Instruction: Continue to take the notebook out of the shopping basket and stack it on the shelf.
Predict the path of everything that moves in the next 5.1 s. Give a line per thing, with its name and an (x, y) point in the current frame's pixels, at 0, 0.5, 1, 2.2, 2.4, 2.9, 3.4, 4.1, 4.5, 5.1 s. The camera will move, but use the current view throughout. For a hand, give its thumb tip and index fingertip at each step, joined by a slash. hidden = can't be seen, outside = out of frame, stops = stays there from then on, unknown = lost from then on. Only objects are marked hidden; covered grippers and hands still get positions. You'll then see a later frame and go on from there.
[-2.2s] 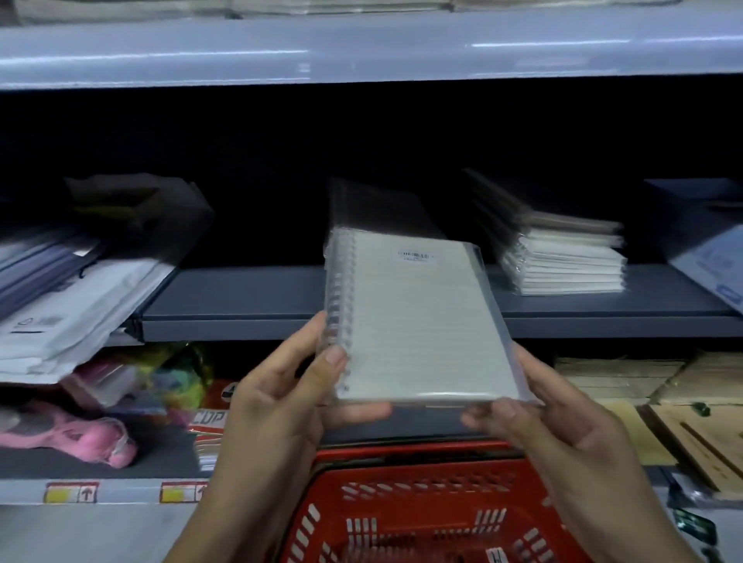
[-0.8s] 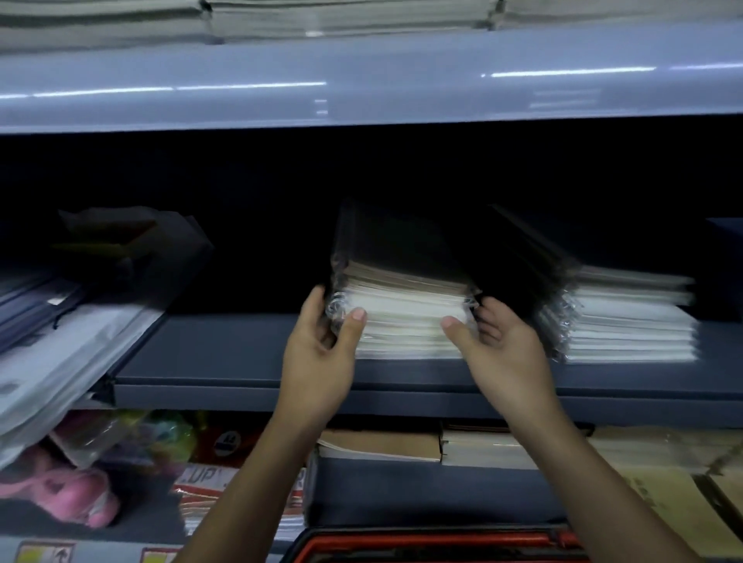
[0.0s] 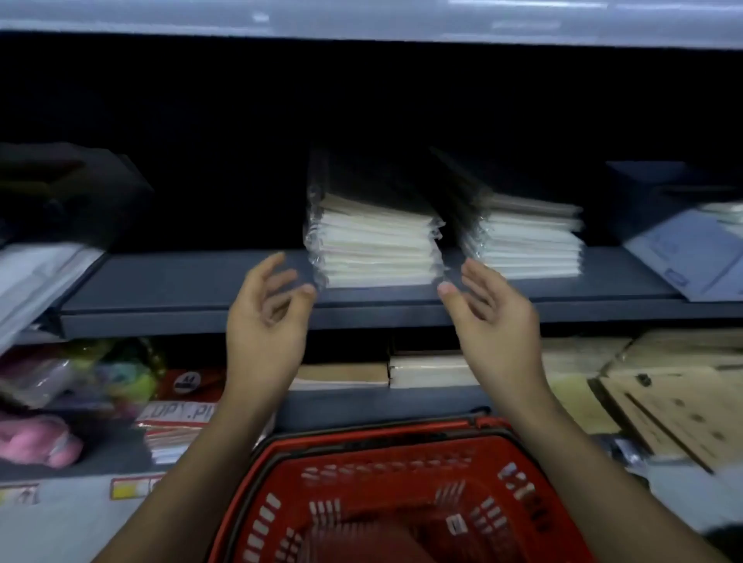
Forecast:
plastic-wrapped spiral notebook: (362, 543) (362, 543) outside (275, 559) (250, 539) (200, 353) (221, 299) (227, 252) stops
left hand: (307, 289)/(284, 256) (331, 538)/(335, 537) outside/(356, 562) outside outside (78, 430)/(125, 398) (123, 383)/(115, 355) (139, 293)/(127, 279) (161, 342)/(150, 336) outside/(291, 559)
right hand: (444, 287)/(464, 260) (426, 515)/(430, 536) outside outside outside (256, 422)/(246, 375) (270, 350)/(288, 325) (258, 280)/(281, 270) (272, 309)/(277, 303) (374, 549)/outside

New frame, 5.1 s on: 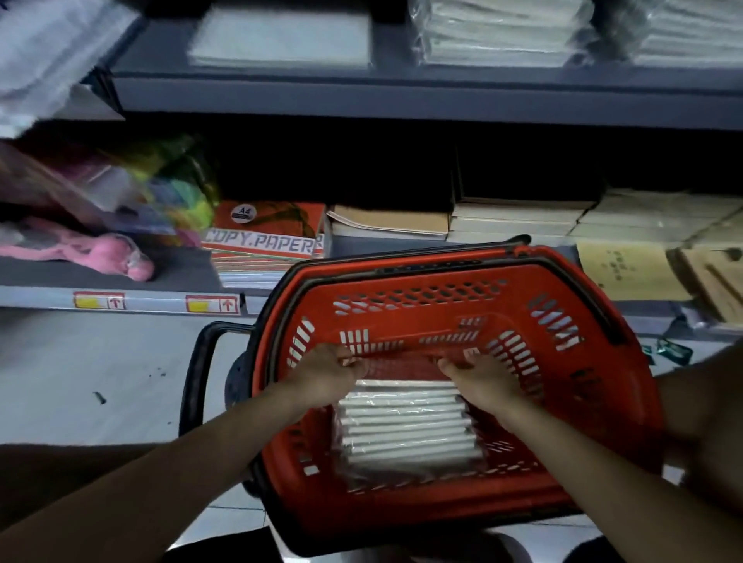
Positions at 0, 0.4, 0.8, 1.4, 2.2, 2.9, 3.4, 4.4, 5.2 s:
plastic-wrapped spiral notebook: (401, 369) (401, 372) (401, 369) (356, 237) (191, 118) (251, 18) outside outside outside
left hand: (370, 359)/(361, 358) (377, 380)/(370, 373) (330, 351)/(318, 332) (226, 240)/(273, 242) (76, 218)/(167, 150) (141, 49)/(169, 53) (199, 49)/(161, 21) (346, 276)/(344, 260) (347, 380)/(341, 390)
right hand: (437, 358)/(451, 387) (431, 374)/(436, 390) (448, 372)/(447, 374) (497, 298)/(504, 261) (401, 262)/(426, 209) (346, 75)/(358, 57) (345, 59)/(358, 45) (422, 262)/(420, 279) (414, 382)/(427, 396)

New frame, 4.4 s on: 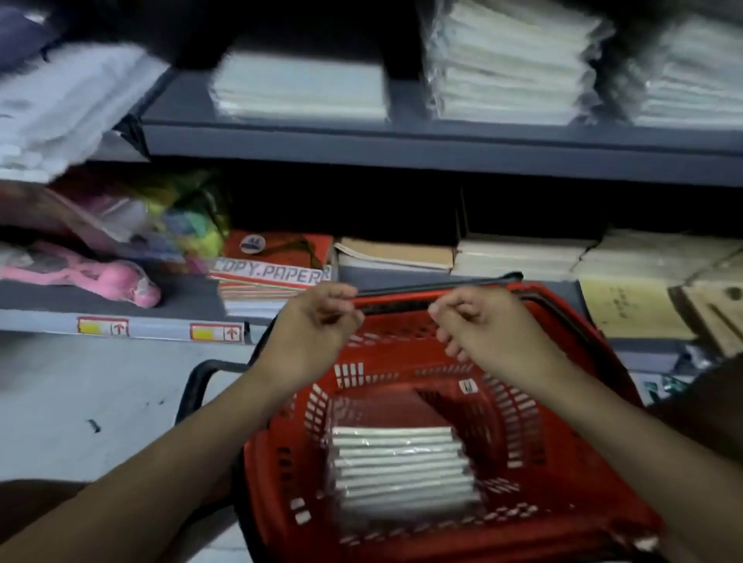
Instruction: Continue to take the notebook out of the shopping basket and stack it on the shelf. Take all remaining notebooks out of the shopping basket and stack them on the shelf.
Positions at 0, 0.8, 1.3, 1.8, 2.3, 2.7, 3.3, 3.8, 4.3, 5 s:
plastic-wrapped spiral notebook: (389, 412) (395, 420) (455, 437) (489, 368) (338, 193) (292, 105) (273, 70) (291, 33) (300, 33) (300, 33)
left hand: (357, 316)/(356, 300) (354, 419)/(347, 430) (386, 447)/(380, 432) (372, 447)/(408, 344) (228, 280)/(282, 239) (182, 149)/(239, 147) (184, 115)/(172, 112) (212, 79)/(200, 64) (303, 220)/(301, 212) (360, 423)/(361, 442)
right hand: (434, 305)/(432, 322) (421, 422)/(433, 437) (500, 431)/(501, 417) (586, 460)/(540, 336) (444, 330)/(416, 243) (375, 202)/(354, 161) (355, 170)/(375, 118) (368, 81)/(392, 68) (413, 251)/(409, 268) (429, 426)/(435, 432)

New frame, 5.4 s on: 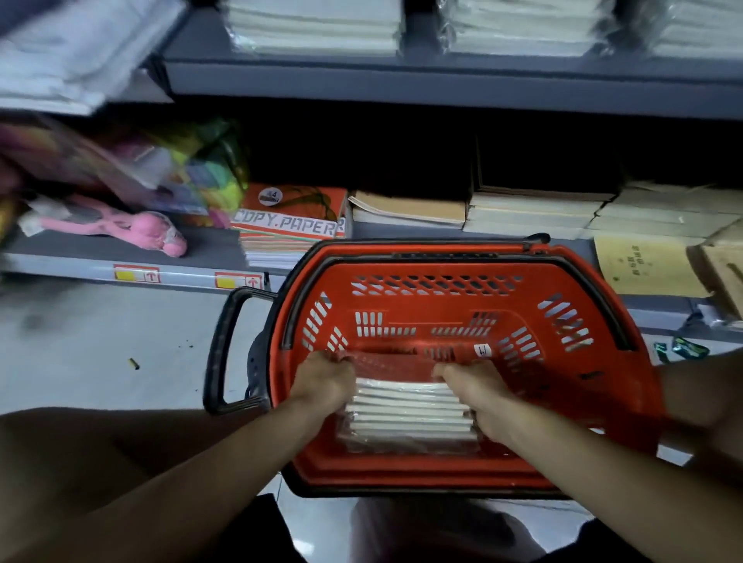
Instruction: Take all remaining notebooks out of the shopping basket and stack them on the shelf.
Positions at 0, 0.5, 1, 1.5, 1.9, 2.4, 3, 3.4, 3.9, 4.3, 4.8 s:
plastic-wrapped spiral notebook: (395, 367) (440, 302) (374, 130) (309, 23) (304, 18) outside outside outside stops
plastic-wrapped spiral notebook: hidden (401, 368) (401, 368) (401, 368) (401, 368) (401, 368) (401, 368) (401, 368) (401, 368) (408, 371) (444, 357)
left hand: (347, 357)/(360, 365) (351, 337)/(355, 315) (233, 238)/(232, 147) (188, 48)/(189, 7) (200, 48)/(191, 20) outside outside (308, 163)/(308, 153) (368, 347)/(372, 354) (387, 372)/(386, 379) (385, 379)/(380, 373)
right hand: (430, 367)/(434, 369) (538, 323)/(530, 309) (531, 198)/(520, 142) (410, 68)/(415, 31) (384, 41)/(403, 20) (363, 39)/outside outside (411, 185)/(407, 186) (429, 360)/(438, 364) (431, 379)/(443, 384) (495, 375)/(488, 360)

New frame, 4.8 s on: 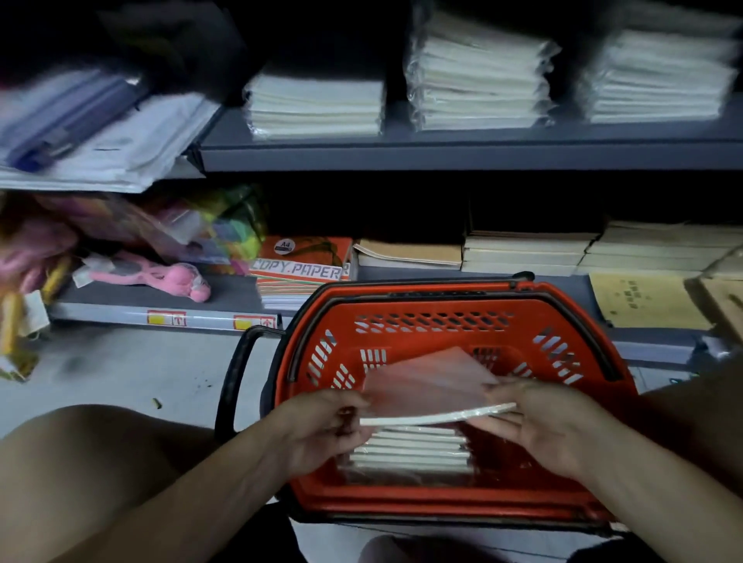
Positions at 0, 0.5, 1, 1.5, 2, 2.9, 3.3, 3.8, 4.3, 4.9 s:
plastic-wrapped spiral notebook: (432, 387) (393, 266) (337, 172) (309, 111) (302, 104) (309, 58) stops
plastic-wrapped spiral notebook: hidden (403, 409) (403, 409) (403, 409) (403, 409) (403, 409) (403, 409) (403, 409) (400, 410) (410, 385)
left hand: (376, 406)/(371, 401) (298, 323)/(337, 299) (225, 231)/(224, 195) (208, 139)/(222, 121) (236, 150)/(216, 128) (248, 77)/(230, 67) (313, 213)/(305, 203) (382, 390)/(377, 384) (366, 404)/(366, 404) (362, 399)/(364, 386)
right hand: (476, 402)/(471, 388) (494, 329)/(468, 284) (428, 237)/(420, 191) (371, 147)/(367, 124) (364, 151)/(379, 132) (356, 86)/(370, 79) (387, 216)/(387, 214) (417, 379)/(434, 396) (421, 411)/(441, 407) (452, 413)/(453, 396)

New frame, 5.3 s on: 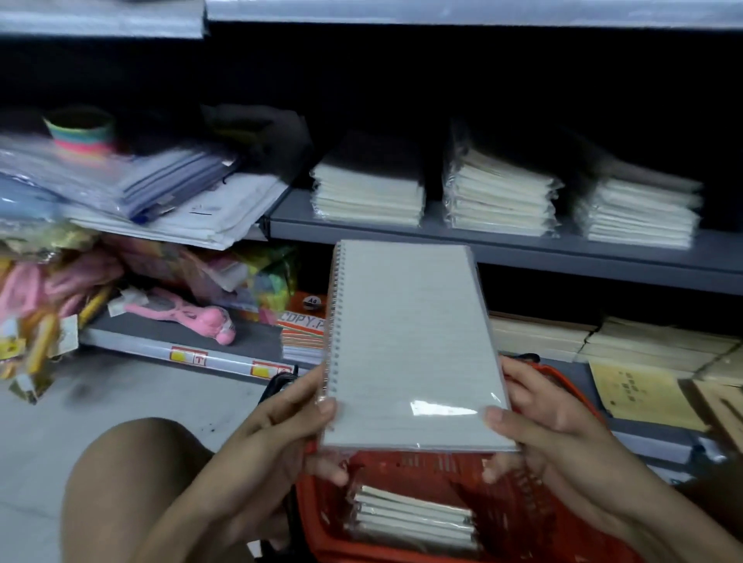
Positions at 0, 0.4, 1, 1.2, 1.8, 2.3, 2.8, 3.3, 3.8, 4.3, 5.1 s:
plastic-wrapped spiral notebook: (412, 345) (383, 288) (367, 199) (365, 183) (365, 168) (368, 155) (370, 164) stops
plastic-wrapped spiral notebook: (412, 482) (412, 482) (412, 482) (412, 482) (412, 482) (412, 482) (412, 482) (412, 482) (413, 480) (426, 484) (429, 353)
left hand: (347, 406)/(358, 364) (315, 354)/(323, 322) (306, 221)/(316, 210) (305, 204)/(300, 190) (312, 185)/(305, 176) (317, 176)/(310, 169) (352, 291)/(350, 284) (391, 419)/(398, 417) (387, 479)/(382, 482) (384, 472)/(393, 474) (353, 434)/(369, 371)
right hand: (486, 415)/(471, 359) (457, 346)/(450, 305) (419, 234)/(417, 214) (411, 218)/(426, 202) (405, 201)/(414, 196) (409, 180)/(422, 178) (458, 291)/(455, 294) (426, 440)/(446, 462) (431, 486)/(450, 481) (445, 503)/(455, 494) (516, 444)/(507, 358)

